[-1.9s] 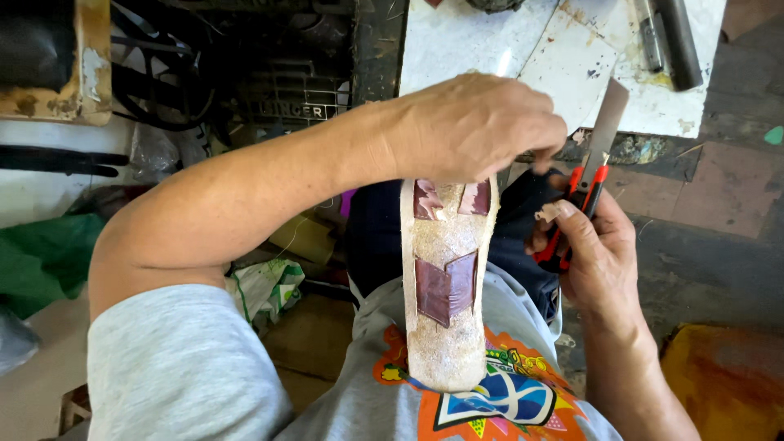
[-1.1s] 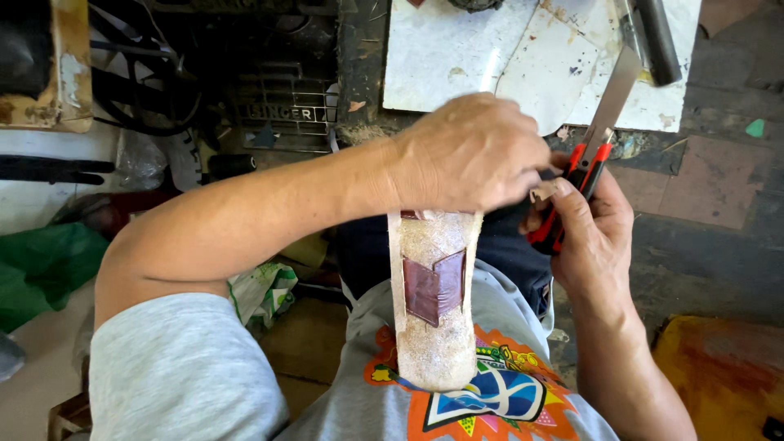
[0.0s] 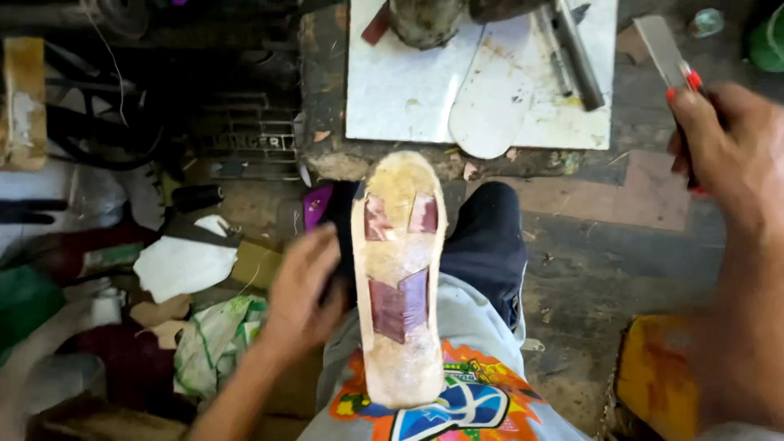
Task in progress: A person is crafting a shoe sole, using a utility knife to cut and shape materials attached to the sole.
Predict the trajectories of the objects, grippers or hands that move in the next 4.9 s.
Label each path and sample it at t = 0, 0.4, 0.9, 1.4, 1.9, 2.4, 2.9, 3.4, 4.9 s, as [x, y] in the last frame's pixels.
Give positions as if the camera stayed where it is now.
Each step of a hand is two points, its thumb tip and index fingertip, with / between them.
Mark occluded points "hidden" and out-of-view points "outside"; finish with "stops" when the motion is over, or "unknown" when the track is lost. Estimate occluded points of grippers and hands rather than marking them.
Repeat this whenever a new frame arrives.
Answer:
sandal with tan sole and maroon straps on a shoe last: [399, 279] [388, 278] [377, 282] [376, 247] [397, 285] [389, 288] stops
red and black utility knife: [686, 98] [674, 7] [600, 131] [490, 255] [464, 308] [502, 262] [465, 274] [460, 275] [457, 241]
left hand: [342, 276]/[337, 247] [364, 275]/[366, 240] [347, 296]/[347, 276] [318, 221]/[366, 198] [362, 244]/[398, 232] [362, 268]/[374, 234] [357, 258]/[370, 235] [359, 258]/[370, 231] [359, 254]/[391, 239]
right hand: [680, 92]/[676, 141] [654, 21]/[682, 25] [581, 142]/[574, 143] [466, 310]/[459, 268] [437, 359]/[452, 327] [495, 282]/[483, 257] [468, 291]/[475, 262] [461, 289]/[472, 262] [454, 263]/[466, 228]

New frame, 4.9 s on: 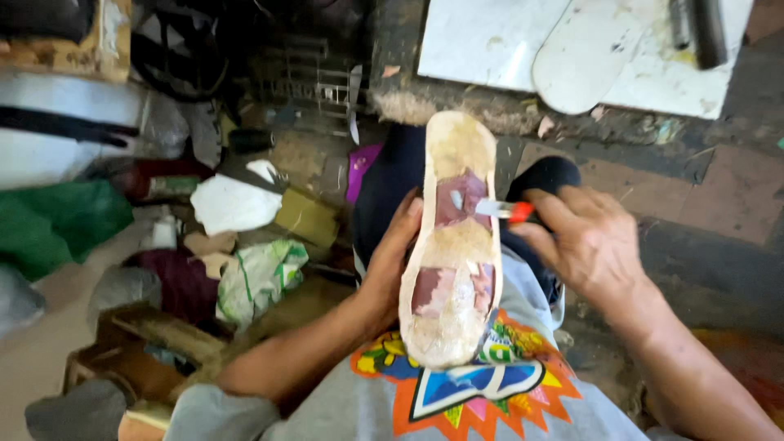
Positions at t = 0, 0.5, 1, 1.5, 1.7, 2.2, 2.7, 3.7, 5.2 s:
sandal with tan sole and maroon straps on a shoe last: [452, 240] [451, 237] [454, 243] [456, 244] [456, 244] [457, 242] [452, 240] [442, 244] [478, 248]
red and black utility knife: [519, 212] [513, 150] [523, 214] [517, 209] [509, 204] [523, 203] [527, 203] [460, 116] [519, 269]
left hand: [420, 207]/[453, 198] [421, 206]/[458, 198] [421, 208]/[450, 198] [424, 208]/[450, 200] [422, 209]/[452, 193] [425, 208]/[452, 200] [421, 206]/[447, 197] [407, 208]/[422, 190] [434, 208]/[446, 192]
right hand: [514, 233]/[531, 199] [517, 182]/[536, 167] [524, 232]/[538, 204] [515, 227]/[530, 199] [509, 224]/[525, 194] [516, 216]/[532, 190] [532, 219]/[541, 194] [466, 139]/[461, 115] [529, 295]/[536, 249]

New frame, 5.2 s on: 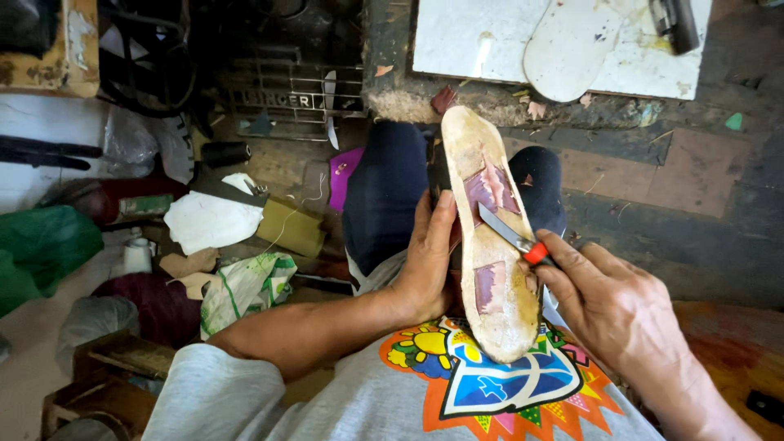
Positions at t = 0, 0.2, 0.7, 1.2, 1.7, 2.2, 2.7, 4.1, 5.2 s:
sandal with tan sole and maroon straps on a shoe last: [488, 235] [489, 235] [489, 236] [489, 232] [493, 232] [493, 235] [488, 233] [459, 209] [474, 82]
red and black utility knife: [532, 251] [522, 233] [521, 238] [517, 223] [530, 231] [528, 214] [523, 198] [624, 75] [603, 12]
left hand: [444, 197]/[448, 182] [443, 197]/[445, 181] [446, 197]/[448, 183] [455, 196]/[454, 184] [456, 198]/[457, 185] [453, 194]/[461, 184] [449, 192]/[462, 186] [427, 193]/[439, 135] [417, 67]/outside
right hand: [544, 276]/[546, 230] [530, 259]/[533, 217] [522, 261]/[535, 218] [522, 249]/[534, 210] [529, 255]/[542, 212] [536, 241]/[541, 193] [534, 223]/[531, 177] [563, 106]/[584, 75] [514, 93]/[530, 36]

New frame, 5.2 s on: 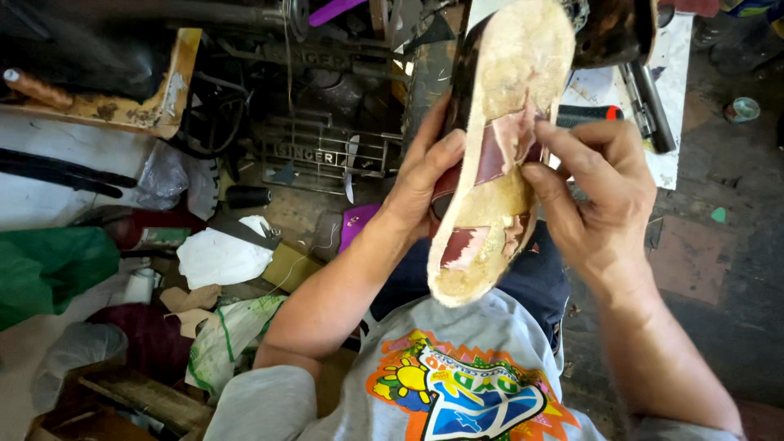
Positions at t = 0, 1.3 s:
sandal with tan sole and maroon straps on a shoe last: [500, 153] [634, 185]
left hand: [461, 137]/[463, 87] [626, 184]/[608, 88]
right hand: [534, 163]/[548, 125] [645, 229]/[650, 208]

